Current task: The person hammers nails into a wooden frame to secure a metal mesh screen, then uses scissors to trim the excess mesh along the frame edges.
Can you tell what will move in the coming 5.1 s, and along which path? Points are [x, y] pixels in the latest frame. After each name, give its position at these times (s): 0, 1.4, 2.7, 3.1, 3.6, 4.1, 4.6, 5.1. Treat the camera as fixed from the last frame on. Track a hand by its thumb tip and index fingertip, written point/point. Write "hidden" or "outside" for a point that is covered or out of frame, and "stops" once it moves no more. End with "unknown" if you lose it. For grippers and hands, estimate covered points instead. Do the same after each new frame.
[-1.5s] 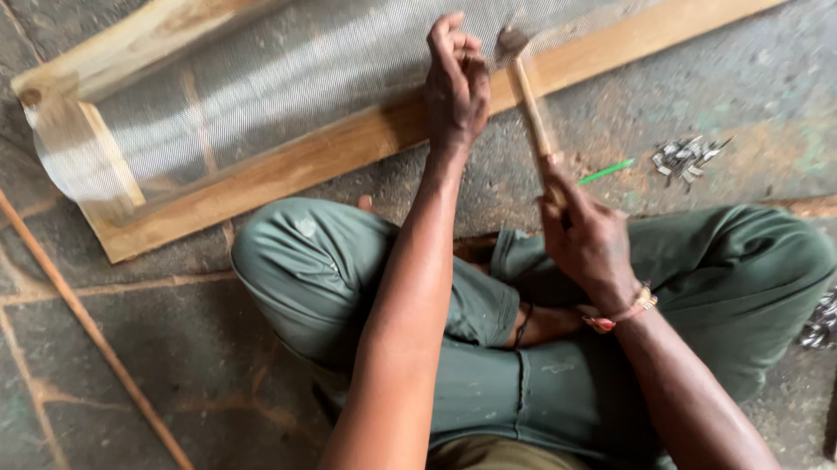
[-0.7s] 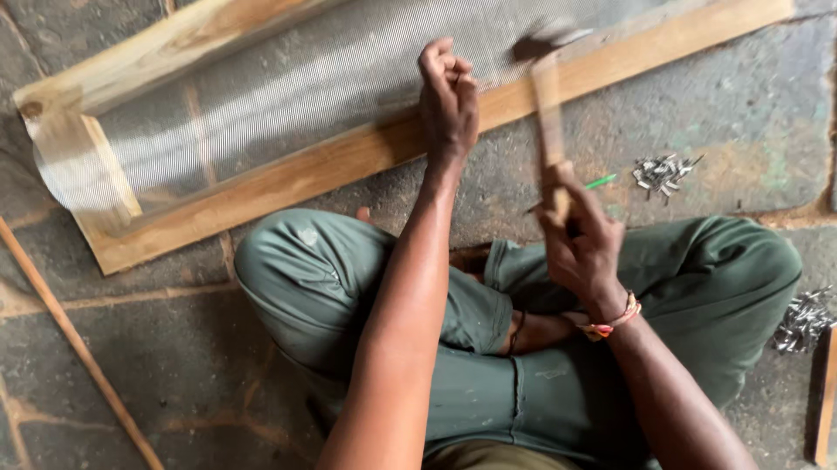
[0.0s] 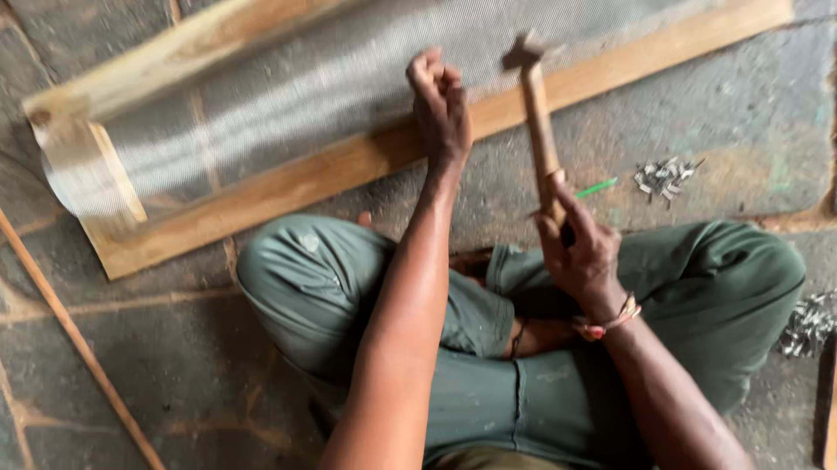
wooden-handled hammer: [540, 128] [558, 147] [546, 152] [543, 145] [548, 148] [543, 139] [512, 138] [510, 139]
left hand: [455, 85]/[433, 50] [653, 205]/[652, 191] [426, 94]/[423, 104] [432, 97]/[428, 104] stops
right hand: [540, 215]/[557, 177] [539, 221]/[558, 182] [548, 203]/[558, 170] [546, 199]/[556, 167] [551, 198]/[561, 165] [546, 203]/[562, 161] [533, 207]/[533, 169] [528, 208]/[535, 168]

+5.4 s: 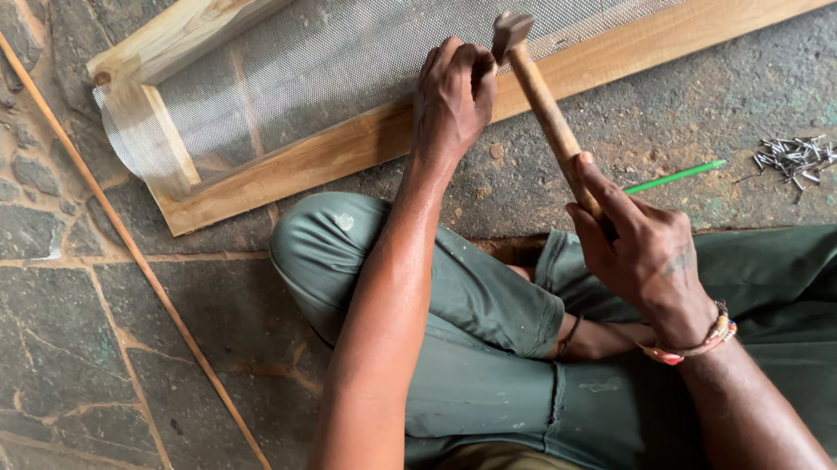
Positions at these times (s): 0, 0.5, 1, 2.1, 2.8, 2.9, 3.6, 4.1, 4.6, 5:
wooden-handled hammer: [551, 120] [549, 119] [556, 122] [555, 115] [524, 142] [552, 115] [523, 135] [526, 127] [694, 88] [687, 59]
wooden frame with metal mesh: [366, 72] [366, 72] [366, 72] [366, 72] [366, 72] [366, 72] [366, 72] [366, 72] [432, 51] [416, 49]
left hand: [486, 63]/[479, 68] [488, 66]/[484, 66] [473, 107]/[450, 62] [478, 126]/[442, 69] [480, 117]/[436, 61] [476, 120]/[432, 66] [482, 121]/[438, 66] [473, 104]/[415, 31] [211, 146]/[188, 166] [287, 155]/[257, 163]
right hand: [576, 212]/[584, 159] [576, 208]/[582, 160] [566, 211]/[591, 184] [548, 204]/[572, 206] [537, 216]/[544, 212] [544, 217]/[544, 202] [539, 207]/[563, 181] [543, 203]/[566, 176] [646, 170]/[654, 167] [630, 161]/[642, 164]

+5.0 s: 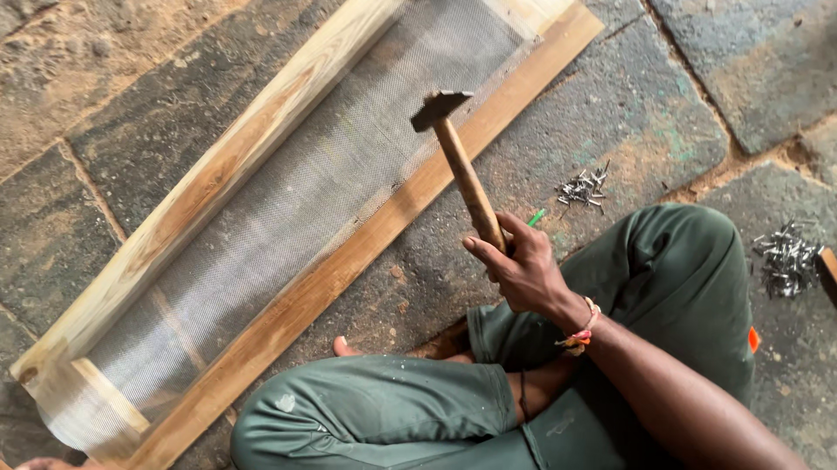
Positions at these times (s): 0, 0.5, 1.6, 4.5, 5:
wooden-handled hammer: [464, 174] [482, 118] [583, 19] [635, 105] [467, 212]
wooden frame with metal mesh: [307, 222] [297, 234] [319, 199] [291, 254] [291, 254]
left hand: [229, 351]/[202, 372] [275, 340]/[247, 353] [272, 306]/[255, 313] [385, 242]/[384, 230] [383, 222]/[373, 205]
right hand: [470, 243]/[483, 240] [499, 199]/[497, 189] [568, 65]/[579, 68] [605, 88]/[610, 85] [486, 269]/[496, 259]

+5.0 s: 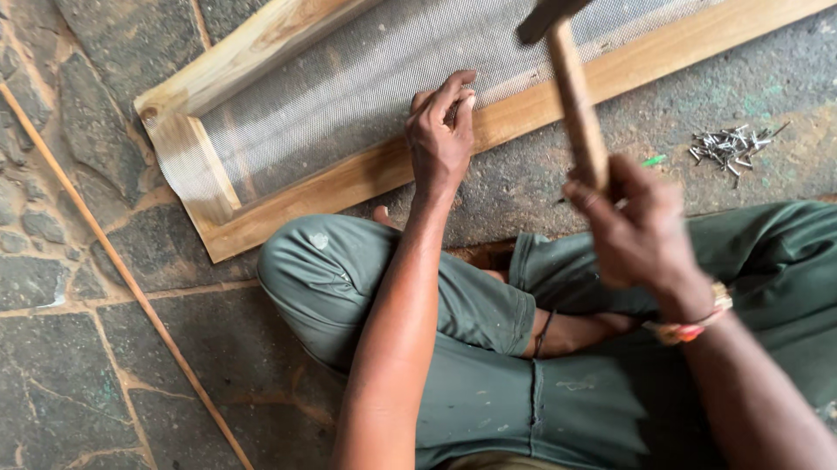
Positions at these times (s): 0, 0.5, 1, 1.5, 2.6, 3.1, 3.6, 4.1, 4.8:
wooden-handled hammer: [579, 115] [536, 147] [544, 143] [544, 148] [527, 150] [521, 151] [517, 151] [514, 146] [497, 161]
left hand: [472, 99]/[469, 74] [468, 102]/[465, 90] [469, 99]/[466, 94] [463, 100]/[461, 88] [464, 102]/[457, 87] [460, 103]/[456, 88] [460, 103]/[449, 86] [461, 104]/[443, 80] [453, 149]/[428, 102]
right hand: [570, 191]/[586, 185] [546, 220]/[571, 210] [557, 216]/[578, 197] [556, 217]/[578, 192] [545, 225]/[550, 174] [542, 225]/[547, 175] [537, 225]/[541, 177] [542, 221]/[544, 183] [520, 232]/[522, 200]

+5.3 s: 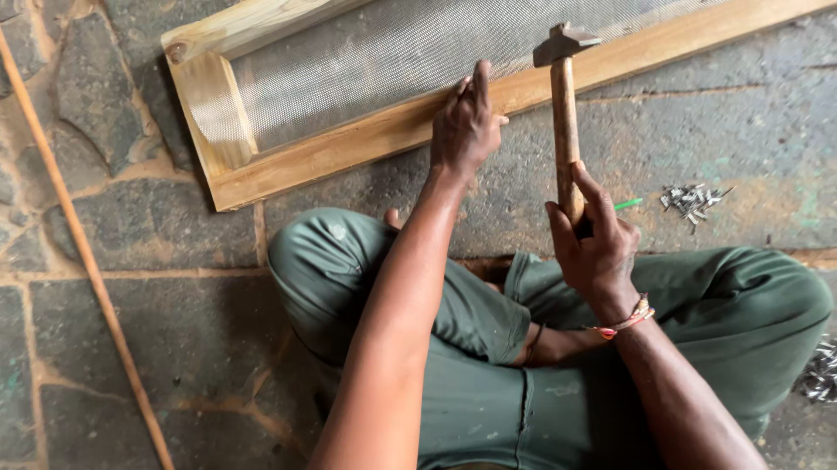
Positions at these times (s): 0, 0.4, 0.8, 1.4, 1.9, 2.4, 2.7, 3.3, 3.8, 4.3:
wooden-handled hammer: [565, 124] [546, 78] [546, 98] [539, 108] [533, 102] [536, 103] [537, 109] [538, 128] [527, 130] [518, 135]
left hand: [502, 111]/[480, 60] [501, 104]/[474, 61] [503, 116]/[476, 77] [502, 104]/[480, 70] [502, 108]/[477, 73] [507, 110]/[481, 72] [506, 113]/[482, 76] [718, 186]/[713, 182] [706, 170]/[706, 175] [713, 177]/[710, 173]
right hand: [552, 205]/[582, 166] [532, 158]/[554, 118] [538, 175]/[556, 147] [539, 174]/[559, 130] [535, 169]/[553, 128] [549, 168]/[552, 137] [548, 172]/[550, 136] [525, 190]/[542, 153] [508, 191]/[531, 153] [507, 193]/[522, 157]

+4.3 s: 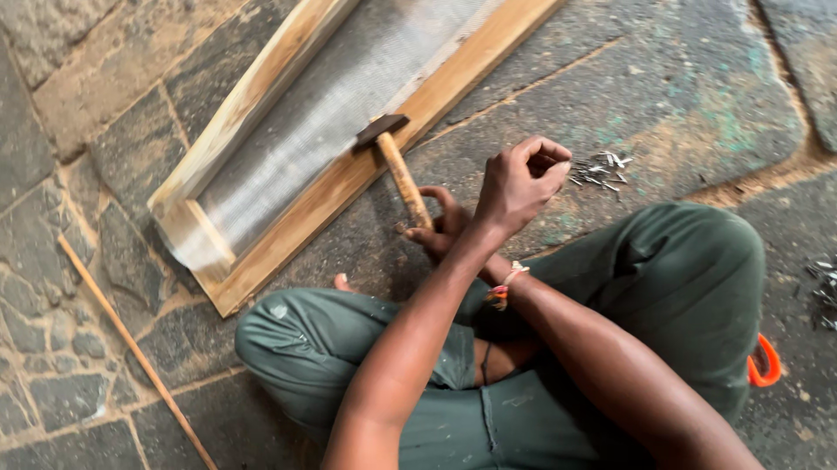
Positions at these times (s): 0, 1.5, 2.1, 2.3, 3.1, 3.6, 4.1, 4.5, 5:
wooden-handled hammer: [403, 180] [438, 151] [432, 146] [424, 142] [399, 159] [398, 159] [362, 157] [369, 161] [359, 165]
small metal nail: [570, 164] [329, 149] [322, 148] [325, 150] [328, 147] stops
left hand: [562, 163]/[562, 158] [332, 147]/[324, 144] [327, 144]/[319, 141] [328, 146]/[317, 141] [329, 145]/[313, 143] [329, 144]/[315, 144] [330, 146]/[317, 145] [329, 148]/[315, 143] [327, 150]/[310, 144]
right hand: [409, 235]/[421, 194] [430, 201]/[441, 186] [423, 193]/[431, 174] [423, 197]/[435, 167] [420, 205]/[420, 170] [419, 206]/[421, 171] [388, 201]/[378, 158] [394, 204]/[382, 164] [386, 204]/[372, 172]

